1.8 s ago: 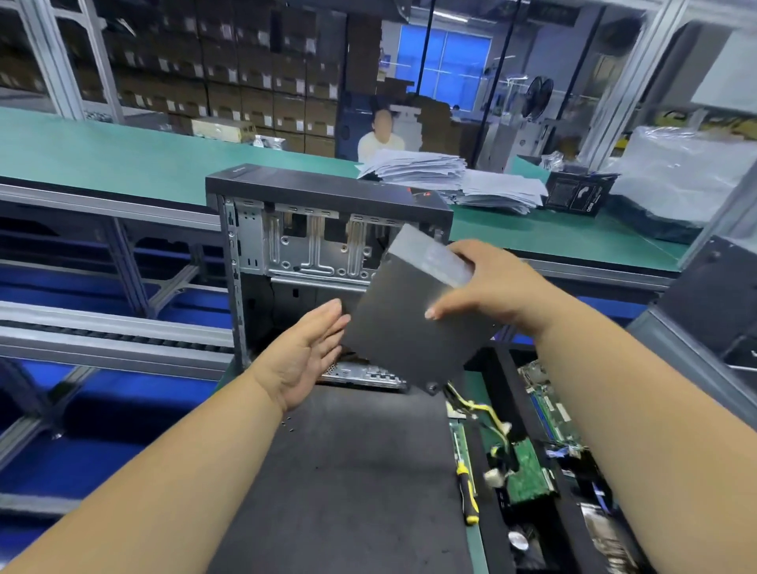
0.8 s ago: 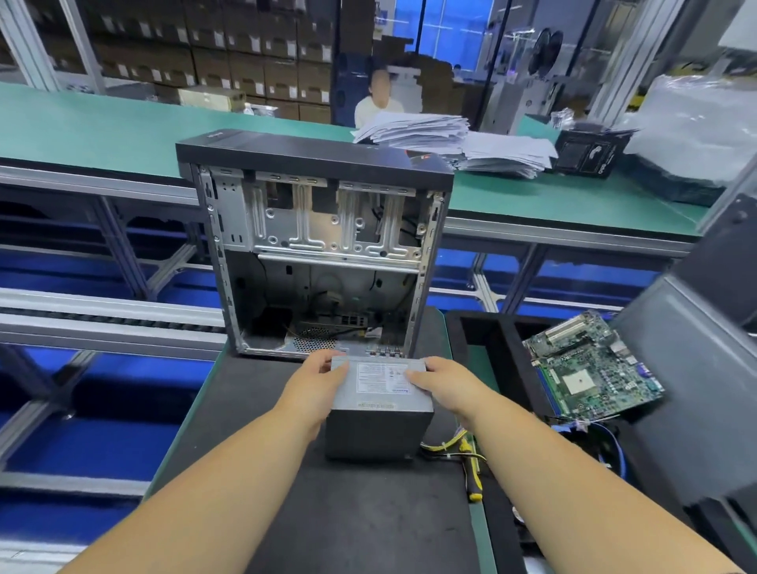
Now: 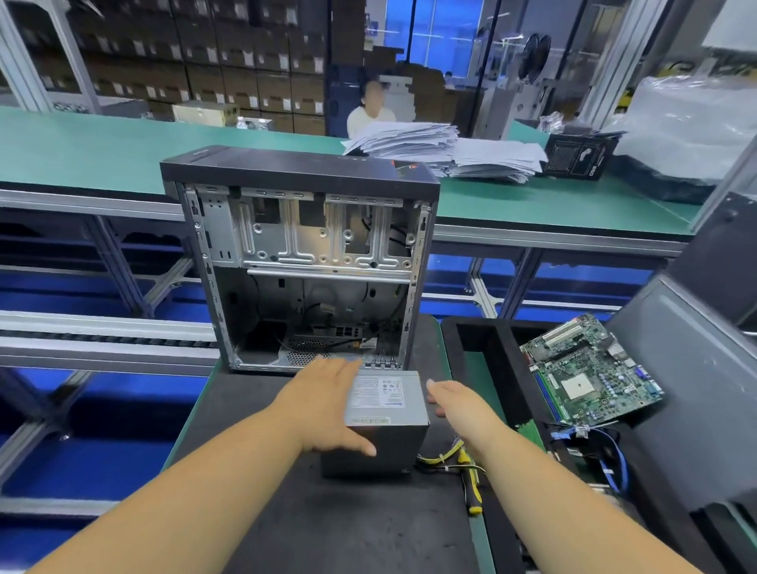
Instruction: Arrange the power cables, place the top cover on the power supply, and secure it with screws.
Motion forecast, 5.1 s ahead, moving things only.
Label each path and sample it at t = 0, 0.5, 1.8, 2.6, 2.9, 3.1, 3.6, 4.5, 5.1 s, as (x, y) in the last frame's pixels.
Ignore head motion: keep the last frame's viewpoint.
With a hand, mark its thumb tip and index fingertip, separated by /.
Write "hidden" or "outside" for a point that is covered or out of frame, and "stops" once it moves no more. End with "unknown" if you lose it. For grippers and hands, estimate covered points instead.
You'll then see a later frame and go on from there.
gray metal power supply with cables: (378, 420) (378, 415) (375, 450) (380, 455) stops
yellow and black screwdriver: (470, 479) (470, 479) (470, 479) (459, 391) (385, 376) (372, 378) (407, 354) (567, 393) (462, 346)
small metal screw: hidden hidden hidden hidden hidden hidden hidden (417, 389) (384, 368)
left hand: (376, 451)/(358, 357) (370, 389)/(342, 388) (333, 504)/(353, 386) (259, 430)/(254, 408) (276, 436)/(275, 424) (286, 419)/(283, 414) (299, 390)/(305, 393) (414, 391)/(420, 389) (377, 371)/(385, 366)
right hand: (426, 380)/(421, 391) (473, 403)/(469, 403) (399, 393)/(417, 360) (464, 398)/(468, 396) (408, 380)/(404, 373) (399, 382)/(393, 377) (425, 359)/(426, 358) (511, 371)/(509, 371) (458, 340)/(454, 350)

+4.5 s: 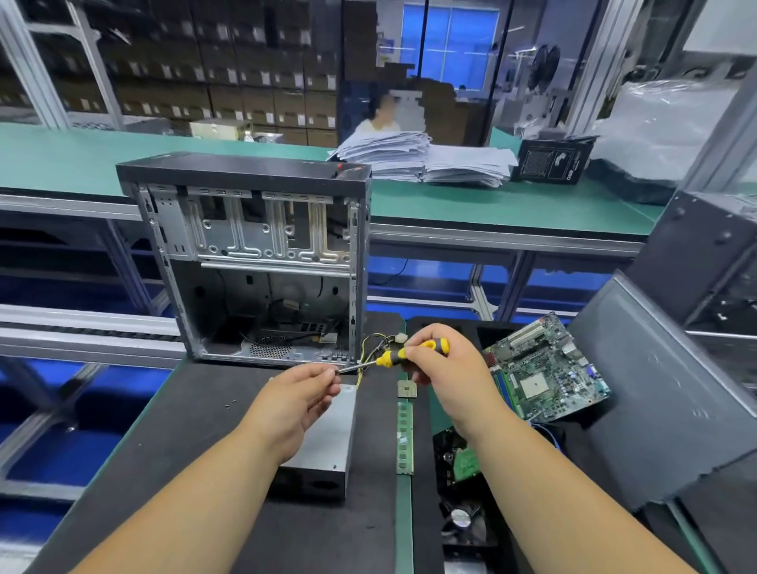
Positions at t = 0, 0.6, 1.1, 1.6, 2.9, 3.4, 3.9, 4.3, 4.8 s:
yellow and black screwdriver: (395, 355) (319, 312) (297, 295) (294, 303) (286, 307) (281, 308) (282, 310) (284, 311) (287, 313)
small metal screw: (336, 372) (311, 353) (318, 343) hidden (340, 378) stops
left hand: (332, 374)/(338, 372) (305, 356)/(310, 351) (318, 350)/(324, 334) (338, 393)/(338, 382) (348, 385)/(345, 383) stops
right hand: (407, 352)/(406, 352) (373, 326)/(369, 335) (381, 315)/(376, 326) (366, 321)/(376, 329) (343, 334)/(356, 324) (340, 323)/(354, 320) (341, 315)/(359, 316) (342, 322)/(357, 322) (345, 327)/(370, 323)

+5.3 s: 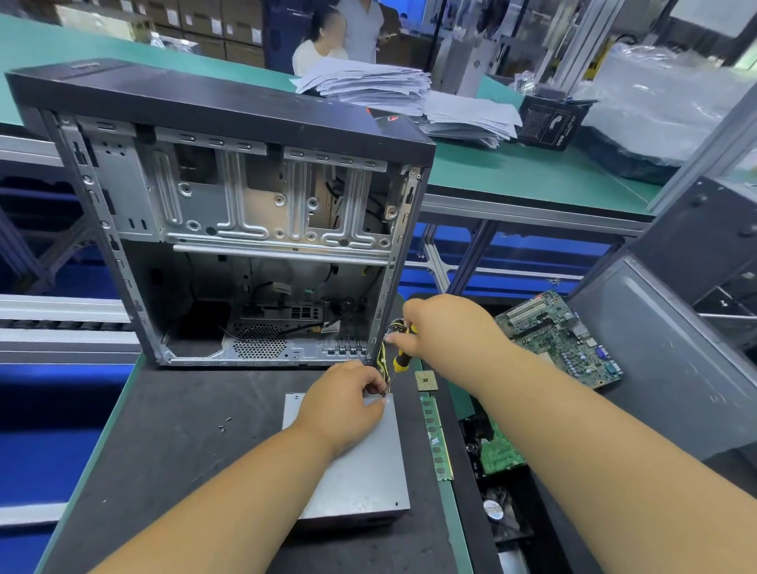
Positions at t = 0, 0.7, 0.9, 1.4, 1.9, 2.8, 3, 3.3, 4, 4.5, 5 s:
yellow and black screwdriver: (401, 361) (404, 359) (398, 356) (403, 357) (395, 356) (406, 351) (405, 357) (409, 359) (412, 360) (430, 348) (427, 349)
right hand: (387, 329)/(418, 326) (394, 310)/(435, 331) (392, 330)/(402, 327) (402, 331)/(410, 328) (392, 313)/(414, 320) (414, 342)/(410, 333) (402, 351)/(414, 338) (426, 327)/(433, 343) (420, 333)/(435, 346) (442, 325)/(468, 334) (430, 324)/(438, 328)

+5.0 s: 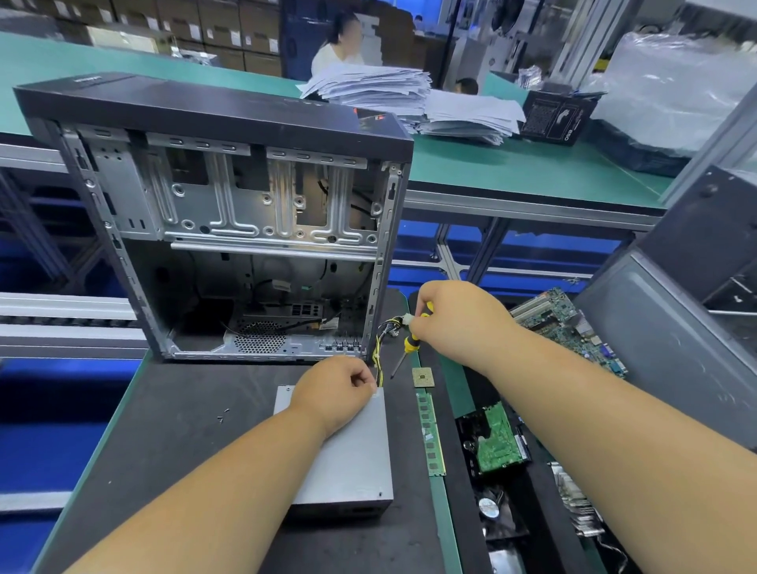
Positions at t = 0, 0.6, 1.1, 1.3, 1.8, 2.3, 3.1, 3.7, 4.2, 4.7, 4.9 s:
yellow and black screwdriver: (412, 342) (398, 352) (393, 351) (391, 351) (390, 350) (393, 354) (392, 351) (393, 351) (394, 347) (388, 351) (387, 356)
right hand: (414, 317)/(423, 321) (401, 330)/(405, 334) (399, 333)/(397, 333) (394, 332)/(393, 330) (401, 341)/(388, 341) (379, 336)/(404, 332) (379, 323)/(404, 324) (380, 325)/(402, 323) (400, 339)/(395, 332) (396, 341)/(397, 336) (405, 329)/(402, 338)

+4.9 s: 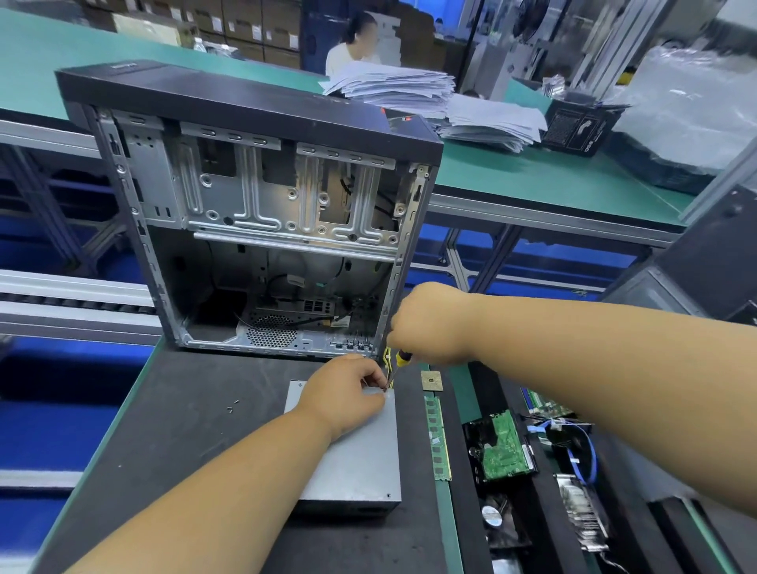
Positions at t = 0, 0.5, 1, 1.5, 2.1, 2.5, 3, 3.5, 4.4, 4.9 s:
yellow and black screwdriver: (402, 357) (404, 359) (405, 360) (406, 362) (410, 358) (398, 361) (406, 361) (404, 360) (383, 330) (339, 332)
left hand: (378, 395)/(385, 390) (380, 396)/(382, 393) (377, 396)/(384, 390) (379, 395)/(383, 390) (367, 388)/(384, 389) (373, 388)/(382, 390) (374, 387)/(381, 391) (371, 389)/(381, 390) (326, 365)/(330, 373) (239, 397)/(235, 395)
right hand: (422, 331)/(417, 340) (402, 337)/(399, 343) (409, 362)/(428, 355) (403, 357)/(422, 362) (402, 345)/(424, 354) (402, 345)/(406, 344) (397, 348)/(409, 350) (421, 339)/(426, 346) (387, 332)/(403, 351) (349, 340)/(350, 362)

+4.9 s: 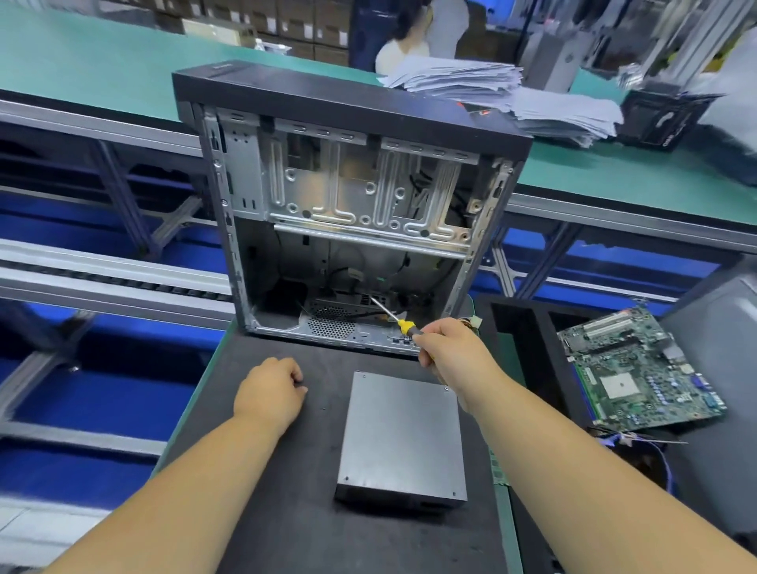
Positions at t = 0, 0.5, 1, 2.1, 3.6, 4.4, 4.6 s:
yellow and black screwdriver: (407, 327) (428, 337) (471, 370) (584, 470) (498, 480) (494, 484) (497, 468)
small metal screw: hidden hidden (387, 367) (470, 461) (462, 510) stops
left hand: (303, 383)/(299, 381) (337, 363)/(342, 363) (378, 371)/(384, 370) (465, 458)/(472, 462) (455, 509)/(460, 499) (453, 503)/(456, 494) (454, 504)/(455, 494)
right hand: (416, 336)/(418, 357) (446, 331)/(441, 330) (493, 353)/(489, 361) (612, 463)/(611, 466) (483, 417)/(540, 454) (483, 429)/(493, 410) (485, 447)/(484, 400)

